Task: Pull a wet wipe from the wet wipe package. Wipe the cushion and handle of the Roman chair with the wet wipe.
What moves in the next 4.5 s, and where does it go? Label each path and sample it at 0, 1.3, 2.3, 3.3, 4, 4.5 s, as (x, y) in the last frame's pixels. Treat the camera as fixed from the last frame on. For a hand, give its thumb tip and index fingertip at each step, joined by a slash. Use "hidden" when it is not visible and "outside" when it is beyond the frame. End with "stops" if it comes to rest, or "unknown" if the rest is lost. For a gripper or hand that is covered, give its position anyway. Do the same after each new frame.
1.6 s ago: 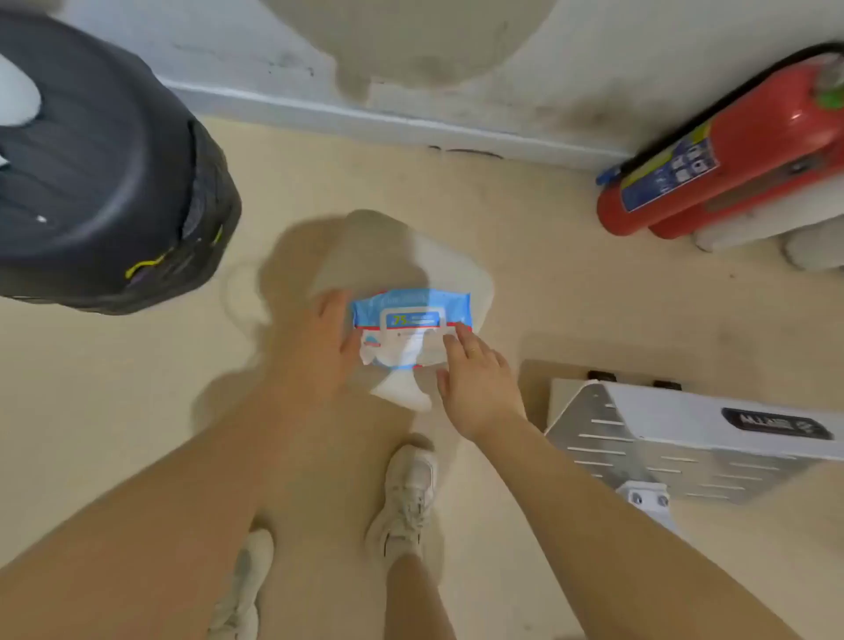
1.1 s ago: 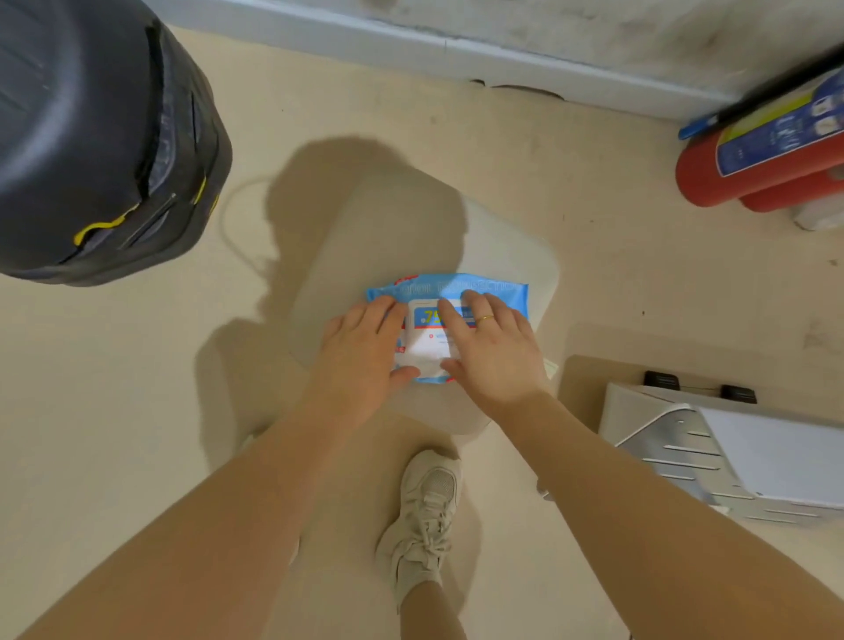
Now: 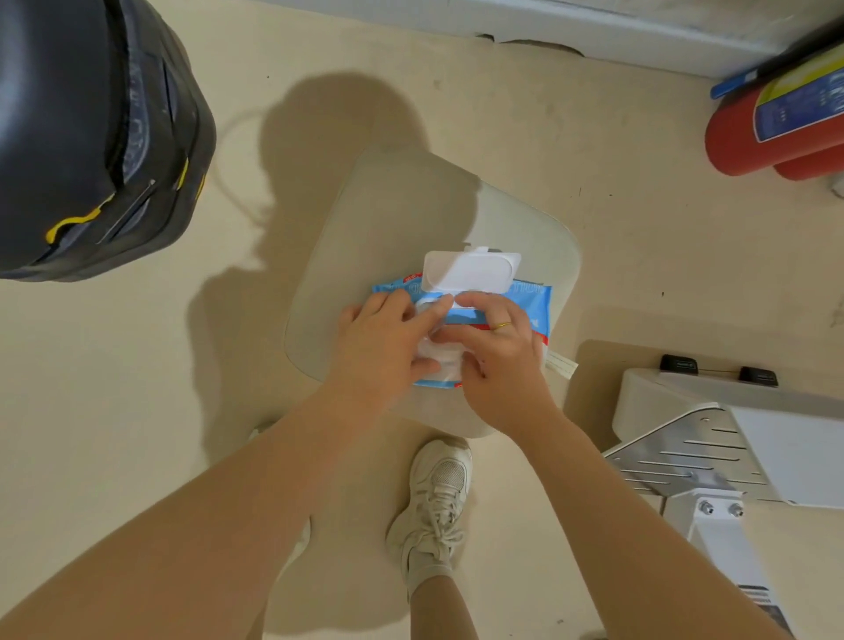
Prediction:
blue and white wet wipe package: (458, 330) (461, 335) (461, 337) (461, 333) (473, 334) (496, 358)
white wet wipe: hidden (461, 342) (484, 352) (579, 331) (626, 376) hidden
left hand: (436, 369)/(436, 307) (440, 335)/(420, 336) (432, 328)/(421, 330) (458, 340)/(433, 322) (486, 352)/(504, 320) unknown
right hand: (463, 339)/(438, 335) (481, 333)/(478, 335) (504, 342)/(514, 349) (616, 318)/(615, 328) (637, 358)/(620, 348) unknown

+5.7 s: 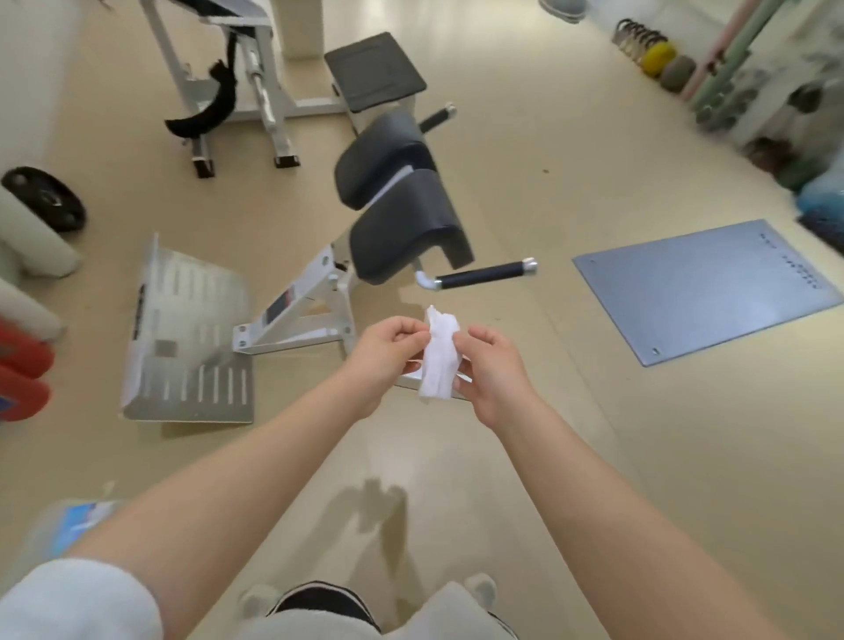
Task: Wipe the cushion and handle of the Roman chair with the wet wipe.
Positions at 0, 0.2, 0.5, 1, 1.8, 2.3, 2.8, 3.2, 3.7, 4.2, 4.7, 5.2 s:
white wet wipe: (439, 352) (574, 362) (674, 343) (744, 199) (679, 130) (623, 123) (551, 97) (515, 105) (494, 100) (506, 116) (486, 136) (402, 153)
left hand: (428, 336)/(431, 339) (578, 339)/(579, 332) (680, 324)/(686, 320) (720, 198)/(726, 196) (665, 139)/(667, 131) (613, 134)/(613, 131) (546, 96)/(529, 92) (506, 96)/(492, 95) (502, 98)/(475, 100) (510, 125)/(507, 125) (469, 139)/(475, 137) (412, 169)/(388, 160)
right hand: (453, 339)/(458, 329) (583, 336)/(569, 348) (680, 328)/(682, 332) (769, 200)/(763, 194) (686, 111)/(687, 112) (623, 103)/(624, 102) (545, 79)/(543, 77) (509, 87)/(503, 96) (498, 90)/(479, 103) (499, 103)/(497, 107) (490, 116)/(482, 133) (395, 141)/(394, 155)

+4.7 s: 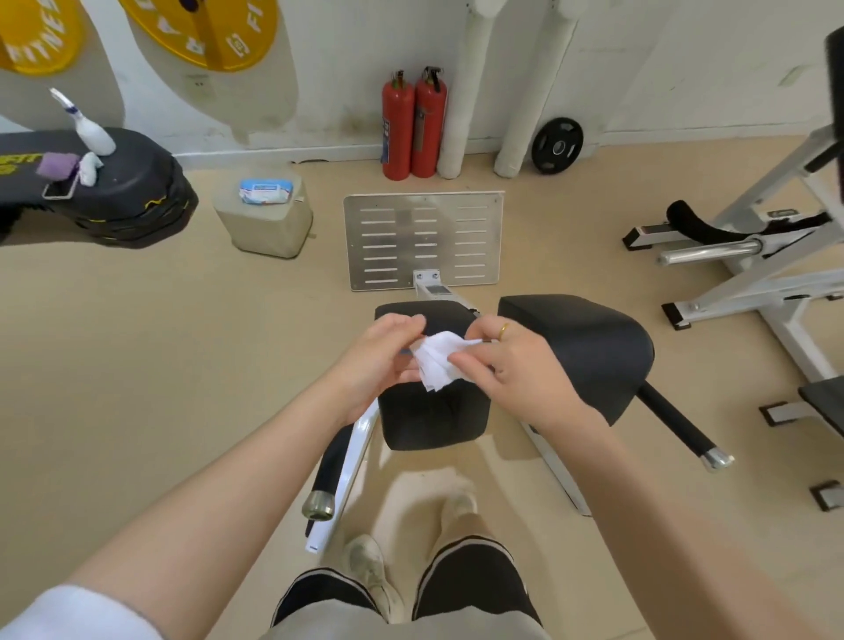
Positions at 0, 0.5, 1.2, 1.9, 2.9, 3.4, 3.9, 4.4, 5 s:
white wet wipe: (439, 359) (440, 266) (394, 293) (386, 302) (428, 294) (446, 298) (435, 298) (408, 300) (446, 294)
left hand: (425, 326)/(427, 334) (422, 282)/(424, 248) (387, 316)/(392, 321) (387, 315)/(389, 312) (387, 314)/(388, 313) (400, 314)/(393, 310) (407, 315)/(386, 317) (403, 324)/(388, 321) (399, 321)/(388, 319)
right hand: (455, 350)/(467, 369) (446, 248)/(431, 253) (401, 288)/(395, 293) (384, 306)/(381, 308) (424, 294)/(422, 304) (446, 297)/(442, 302) (432, 297)/(430, 307) (407, 301)/(400, 305) (448, 297)/(436, 298)

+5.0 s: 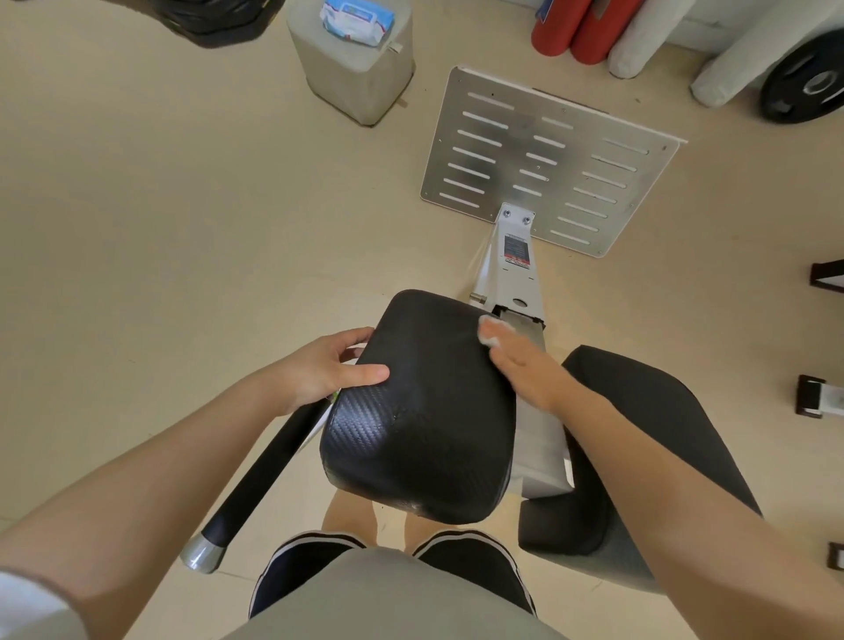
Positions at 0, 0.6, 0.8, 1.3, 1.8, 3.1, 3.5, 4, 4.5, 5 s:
white wet wipe: (492, 330) (504, 329) (434, 327) (442, 330) (494, 364) (444, 358) (474, 378) (423, 381) (374, 385) (380, 399)
left hand: (392, 366)/(392, 334) (400, 378)/(399, 338) (400, 378)/(399, 339) (378, 423)/(386, 349) (372, 411)/(385, 350) (362, 410)/(370, 364) (366, 411)/(374, 360) (349, 432)/(371, 392) (352, 426)/(370, 371) (340, 422)/(361, 362)
right hand: (491, 341)/(478, 324) (498, 331)/(486, 334) (425, 340)/(421, 335) (401, 336)/(414, 334) (449, 356)/(464, 353) (395, 379)/(423, 368) (419, 395)/(443, 378) (391, 409)/(398, 383) (331, 406)/(369, 365) (315, 432)/(366, 389)

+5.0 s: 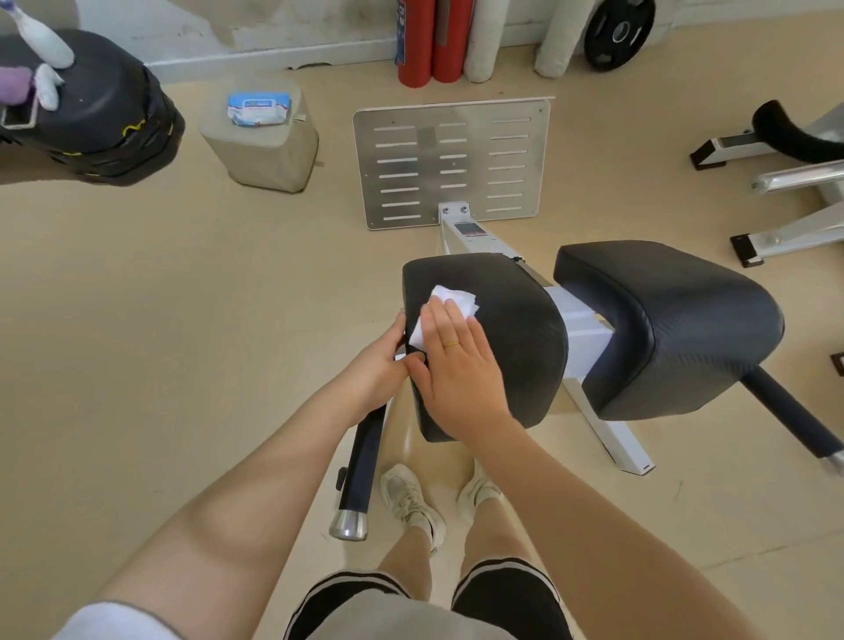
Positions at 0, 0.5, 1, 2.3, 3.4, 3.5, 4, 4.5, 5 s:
white wet wipe: (443, 311) (436, 315) (485, 319) (461, 359) (551, 374) (520, 379) (551, 372) (536, 376) (552, 373)
left hand: (417, 353)/(410, 305) (404, 317)/(431, 320) (418, 334)/(417, 310) (418, 366)/(426, 338) (419, 383)/(425, 348) (420, 385)/(423, 349) (419, 384)/(419, 353) (418, 386)/(426, 358) (419, 386)/(426, 358)
right hand: (406, 355)/(426, 318) (395, 364)/(418, 320) (450, 371)/(475, 316) (423, 418)/(446, 359) (508, 397)/(551, 362) (465, 412)/(500, 372) (504, 411)/(530, 367) (481, 411)/(482, 378) (552, 380)/(567, 353)

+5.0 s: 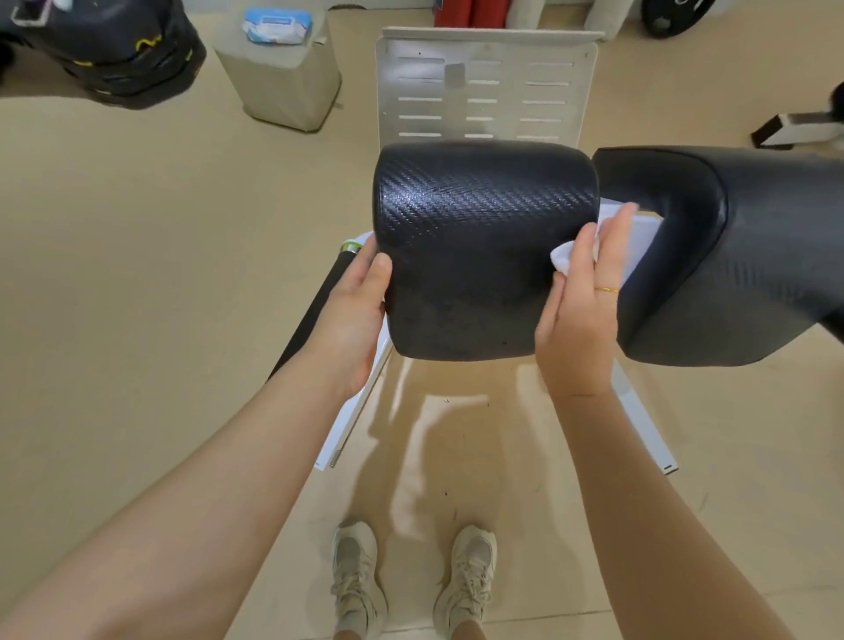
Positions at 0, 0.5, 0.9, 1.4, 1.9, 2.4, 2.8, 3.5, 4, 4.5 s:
white wet wipe: (572, 255) (438, 250) (424, 275) (459, 307) (482, 318) (500, 281) (476, 282) (554, 298) (555, 294) (515, 330)
left hand: (388, 256)/(405, 226) (366, 255)/(406, 245) (359, 267)/(402, 262) (399, 278)/(414, 248) (399, 294)/(393, 248) (387, 291)/(394, 247) (383, 292)/(408, 254) (391, 298)/(392, 252) stops
right hand: (571, 264)/(597, 225) (431, 265)/(423, 229) (443, 278)/(411, 256) (481, 302)/(448, 283) (491, 326)/(465, 300) (505, 299)/(491, 267) (493, 304)/(476, 268) (559, 321)/(555, 283) (570, 320)/(560, 290) (514, 348)/(499, 332)

